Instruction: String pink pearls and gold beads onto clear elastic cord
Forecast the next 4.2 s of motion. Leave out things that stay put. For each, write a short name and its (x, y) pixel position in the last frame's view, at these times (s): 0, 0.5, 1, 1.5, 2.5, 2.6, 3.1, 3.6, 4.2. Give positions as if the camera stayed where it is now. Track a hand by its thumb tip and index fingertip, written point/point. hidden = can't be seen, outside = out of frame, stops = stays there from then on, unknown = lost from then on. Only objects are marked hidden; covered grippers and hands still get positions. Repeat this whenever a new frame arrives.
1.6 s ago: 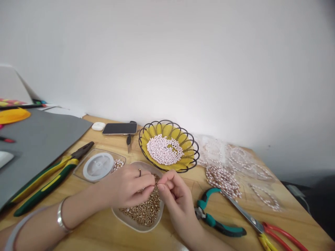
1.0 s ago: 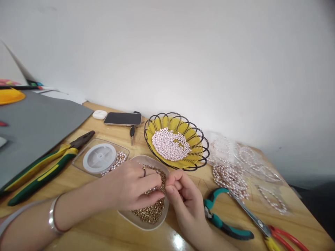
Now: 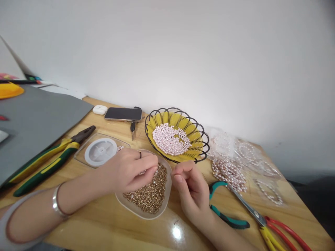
single pink pearl: hidden hidden hidden hidden hidden hidden hidden (166, 189) (172, 194)
right hand: (176, 175)/(174, 179) (169, 178)/(162, 183) (157, 198)/(146, 200) (159, 187)/(149, 190) (163, 183)/(159, 185) (163, 183)/(159, 187) (162, 182)/(157, 188) (166, 191)/(170, 188) (172, 197)/(167, 187)

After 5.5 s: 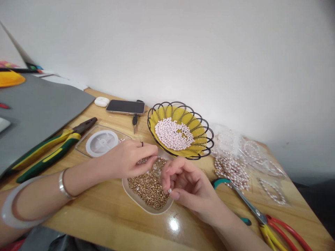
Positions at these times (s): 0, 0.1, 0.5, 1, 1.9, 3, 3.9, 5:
strand of pink pearls and gold beads: (156, 166) (156, 166) (156, 166) (153, 173) (152, 182) (150, 179) (153, 163) (151, 160)
single pink pearl: (170, 191) (168, 193) (167, 198) (172, 181) (174, 173) hidden hidden hidden
left hand: (153, 155)/(151, 162) (154, 155)/(150, 162) (154, 156)/(150, 163) (162, 162)/(157, 175) (170, 174)/(167, 185) (168, 172)/(167, 182) (159, 157)/(163, 158) (161, 149)/(164, 152)
right hand: (170, 194)/(170, 179) (168, 197)/(167, 180) (166, 207)/(165, 184) (168, 182)/(175, 172) (173, 176)/(181, 169) (167, 171)/(168, 173) (160, 174)/(154, 177) (152, 192)/(145, 185)

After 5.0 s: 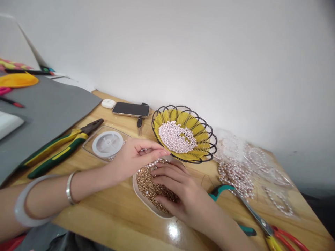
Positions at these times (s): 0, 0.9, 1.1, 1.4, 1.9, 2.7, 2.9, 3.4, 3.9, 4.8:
strand of pink pearls and gold beads: (156, 162) (140, 149) (140, 149) (140, 166) (148, 161) (153, 163) (151, 160) (154, 166) stops
single gold bead: hidden hidden hidden hidden hidden (169, 156) (182, 154) (179, 156) (175, 160) hidden
left hand: (167, 152)/(170, 155) (163, 150)/(167, 152) (164, 149)/(167, 152) (164, 149)/(166, 152) (163, 149)/(168, 151) (165, 154)/(169, 157) (169, 164)/(173, 167) (171, 174)/(173, 176) stops
right hand: (156, 194)/(149, 187) (149, 169)/(145, 172) (149, 169)/(145, 175) (146, 171)/(144, 177) (147, 172)/(143, 176) (176, 157)/(174, 158) (189, 151)/(188, 151) (183, 151)/(182, 152) (178, 153)/(179, 153) (178, 153)/(179, 154)

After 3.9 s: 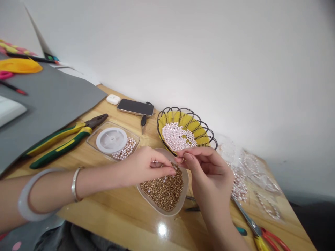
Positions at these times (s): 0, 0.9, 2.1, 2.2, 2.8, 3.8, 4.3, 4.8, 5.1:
strand of pink pearls and gold beads: (158, 163) (158, 164) (160, 162) (160, 162) (159, 163) (156, 157) (157, 159) (160, 178) (159, 167)
left hand: (175, 172)/(175, 177) (175, 172)/(176, 176) (170, 150)/(174, 154) (171, 151)/(174, 155) (172, 154)/(173, 158) (174, 164)/(175, 168) (171, 164)/(170, 171) (175, 170)/(168, 176) (171, 176)/(164, 184)
right hand: (185, 153)/(187, 154) (185, 154)/(187, 154) (183, 153)/(174, 153) (184, 153)/(175, 153) (167, 166)/(167, 166) (180, 158)/(178, 154) (178, 160)/(174, 161) (178, 164)/(174, 162) (176, 171)/(174, 168)

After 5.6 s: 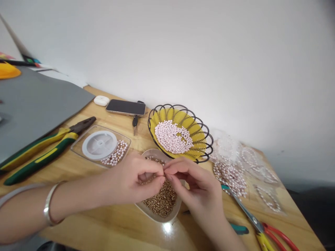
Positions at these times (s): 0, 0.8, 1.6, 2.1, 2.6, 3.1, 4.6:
left hand: (160, 181)/(150, 192) (158, 185)/(152, 201) (160, 182)/(155, 198) (160, 187)/(153, 203) (160, 185)/(156, 200) (161, 182)/(157, 197) (164, 193)/(150, 208)
right hand: (169, 174)/(166, 177) (169, 182)/(168, 191) (172, 180)/(169, 182) (171, 187)/(172, 188) (168, 180)/(168, 188) (178, 177)/(170, 180) (169, 196)/(169, 199)

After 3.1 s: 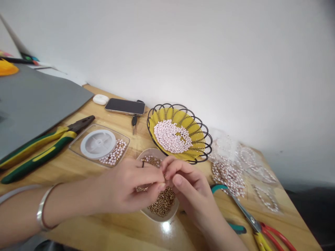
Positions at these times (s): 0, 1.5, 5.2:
red and yellow handled scissors: (255, 226) (255, 226) (196, 217)
strand of pink pearls and gold beads: (152, 160) (153, 163) (157, 170)
left hand: (158, 182)/(155, 196) (162, 193)/(148, 208) (153, 195)/(134, 202)
right hand: (176, 176)/(168, 180) (166, 196)/(166, 199) (232, 240)/(208, 242)

